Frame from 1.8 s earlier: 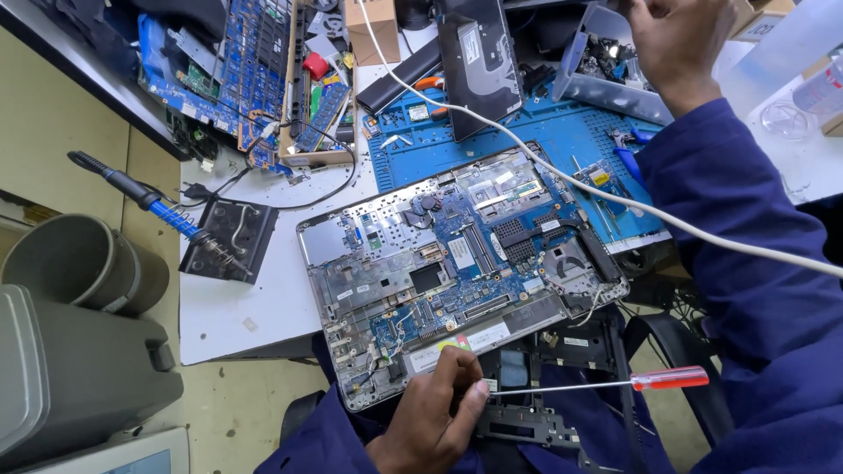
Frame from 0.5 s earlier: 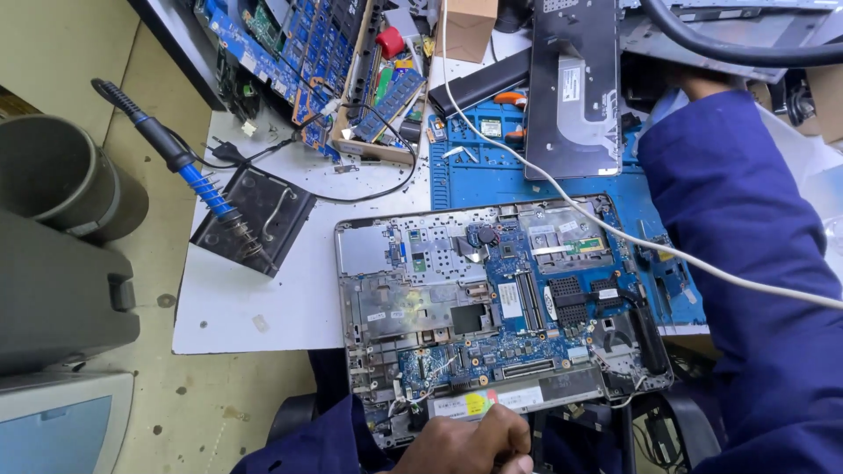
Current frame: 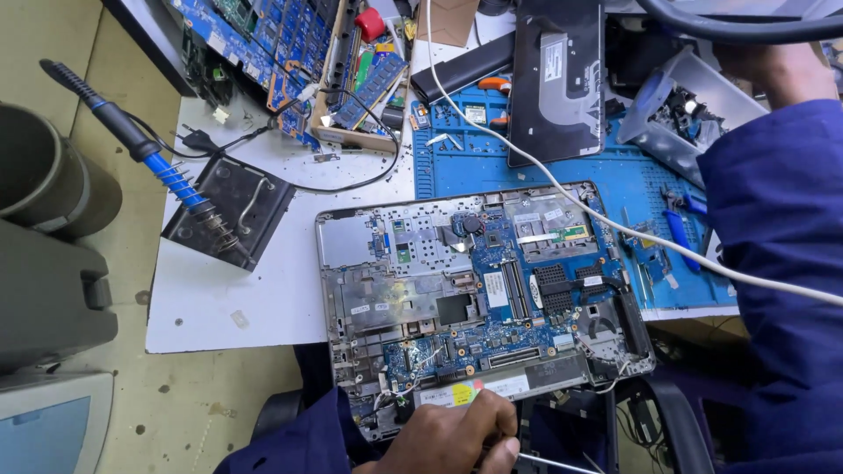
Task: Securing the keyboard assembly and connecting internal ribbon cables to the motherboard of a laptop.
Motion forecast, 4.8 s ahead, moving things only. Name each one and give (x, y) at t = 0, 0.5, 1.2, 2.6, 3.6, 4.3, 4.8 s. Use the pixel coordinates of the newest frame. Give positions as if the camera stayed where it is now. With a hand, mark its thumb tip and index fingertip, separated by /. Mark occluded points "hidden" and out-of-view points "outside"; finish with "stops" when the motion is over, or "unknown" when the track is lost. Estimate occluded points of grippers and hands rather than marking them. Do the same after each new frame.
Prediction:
red-handled screwdriver: (566, 466) outside outside outside outside (645, 463) (610, 444)
black smartphone: hidden hidden outside (774, 162) (741, 139) hidden hidden
small metal hinge bracket: hidden hidden hidden hidden hidden outside (521, 464)
left hand: (513, 436)/(508, 430) (516, 444)/(512, 435) (526, 464)/(516, 457) (528, 463)/(525, 448) (527, 467)/(520, 456) outside/(475, 462) (448, 460)/(446, 452)

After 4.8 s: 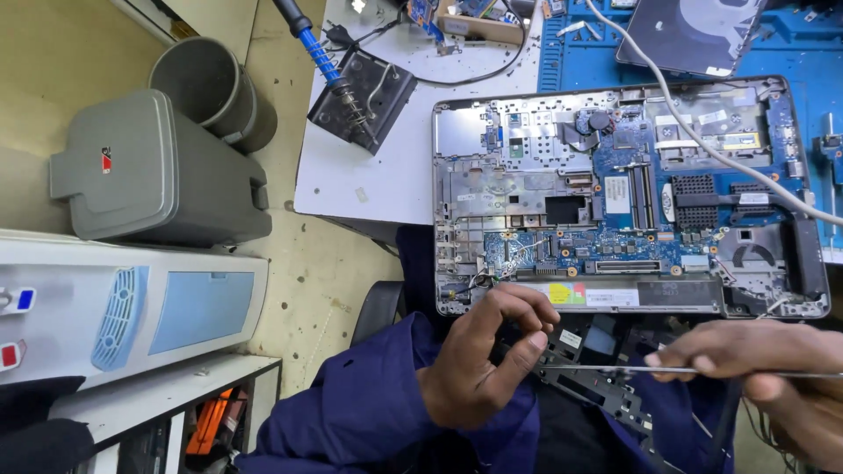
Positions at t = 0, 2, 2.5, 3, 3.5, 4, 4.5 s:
red-handled screwdriver: (738, 373) (770, 396) (543, 337) (550, 315) (538, 330) (532, 308) (517, 271)
small metal hinge bracket: (616, 373) (734, 378) (588, 343) (427, 306) (434, 306) (439, 306) (445, 306)
left hand: (538, 337)/(536, 332) (485, 331)/(468, 288) (409, 306)/(421, 280) (426, 313)/(420, 300) (427, 310)/(419, 305) (441, 331)/(426, 287) (438, 328)/(428, 292)
right hand: (752, 378)/(691, 355) (822, 417)/(773, 373) (556, 382)/(535, 335) (565, 348)/(563, 321) (547, 386)/(519, 334) (525, 349)/(509, 303) (489, 298)/(499, 264)

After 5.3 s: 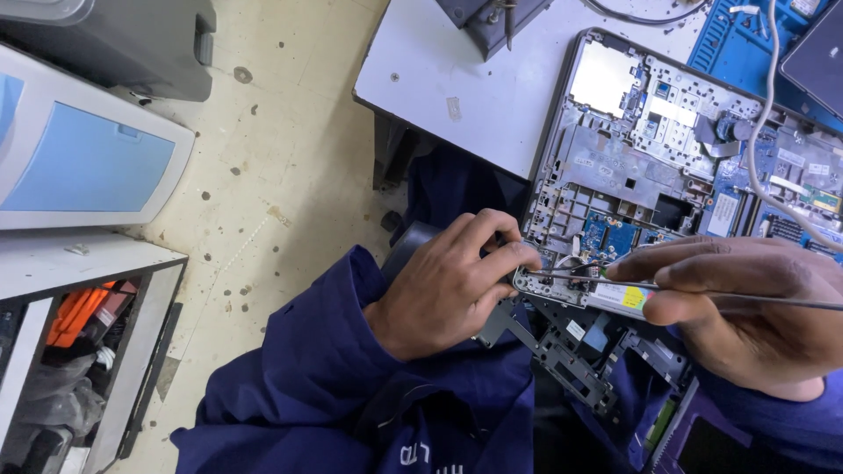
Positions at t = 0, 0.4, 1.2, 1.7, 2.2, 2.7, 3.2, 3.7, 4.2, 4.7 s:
red-handled screwdriver: (738, 295) (733, 302) (784, 346) (812, 335) (793, 360) (786, 378) (785, 348) (774, 325) (776, 361) (805, 343)
left hand: (509, 294)/(532, 264) (509, 296)/(530, 265) (593, 313)/(599, 281) (535, 256)/(513, 224) (525, 264)/(517, 224) (529, 263)/(513, 225) (529, 263)/(513, 225) (531, 262)/(512, 229) (531, 262)/(514, 229) (533, 252)/(515, 226)
right hand: (647, 311)/(672, 279) (624, 320)/(656, 283) (592, 352)/(630, 316) (600, 341)/(619, 297) (687, 342)/(655, 328) (778, 427)/(687, 315) outside/(695, 278) (722, 350)/(745, 287) (764, 374)/(656, 314) (609, 332)/(623, 266)

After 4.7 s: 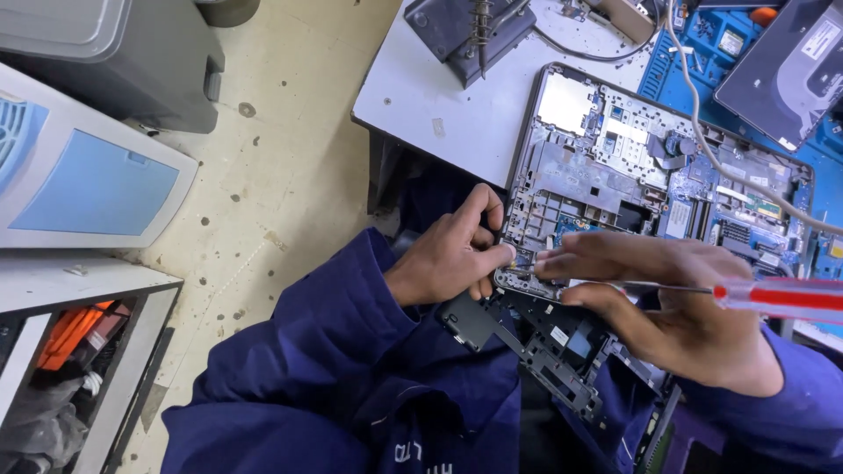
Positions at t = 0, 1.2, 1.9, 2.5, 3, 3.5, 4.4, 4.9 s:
red-handled screwdriver: (718, 291) (734, 305) (763, 392) outside outside outside outside (785, 407)
left hand: (512, 250)/(496, 227) (511, 250)/(496, 229) (541, 241)/(512, 248) (758, 383)/(741, 353) (718, 361)/(706, 352) (719, 354)/(709, 354) (713, 375)/(706, 369) (710, 404)/(675, 391)
right hand: (572, 300)/(578, 241) (570, 295)/(567, 275) (769, 390)/(727, 372) outside (842, 382)/outside (785, 387)/(788, 365) (744, 391)/(743, 377) (703, 392)/(705, 369)

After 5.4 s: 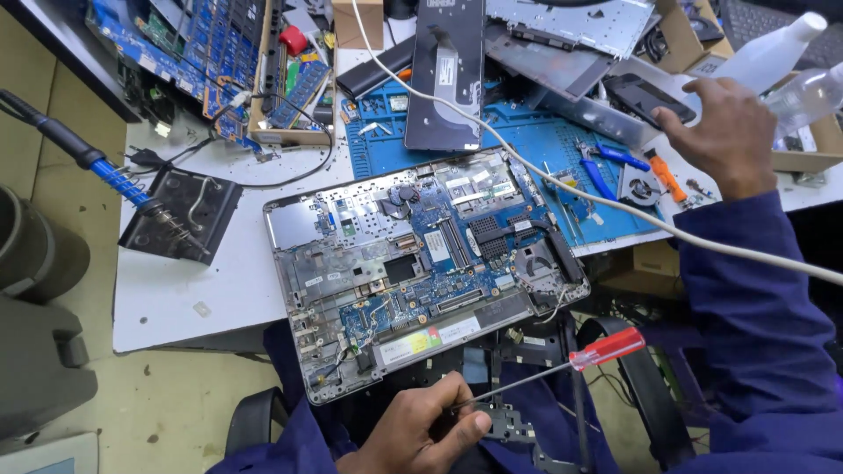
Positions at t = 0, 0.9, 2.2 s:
black smartphone: (648, 99) (709, 139) hidden
right hand: (652, 108)/(688, 94) (699, 151)/(732, 137) (626, 130)/(640, 125)

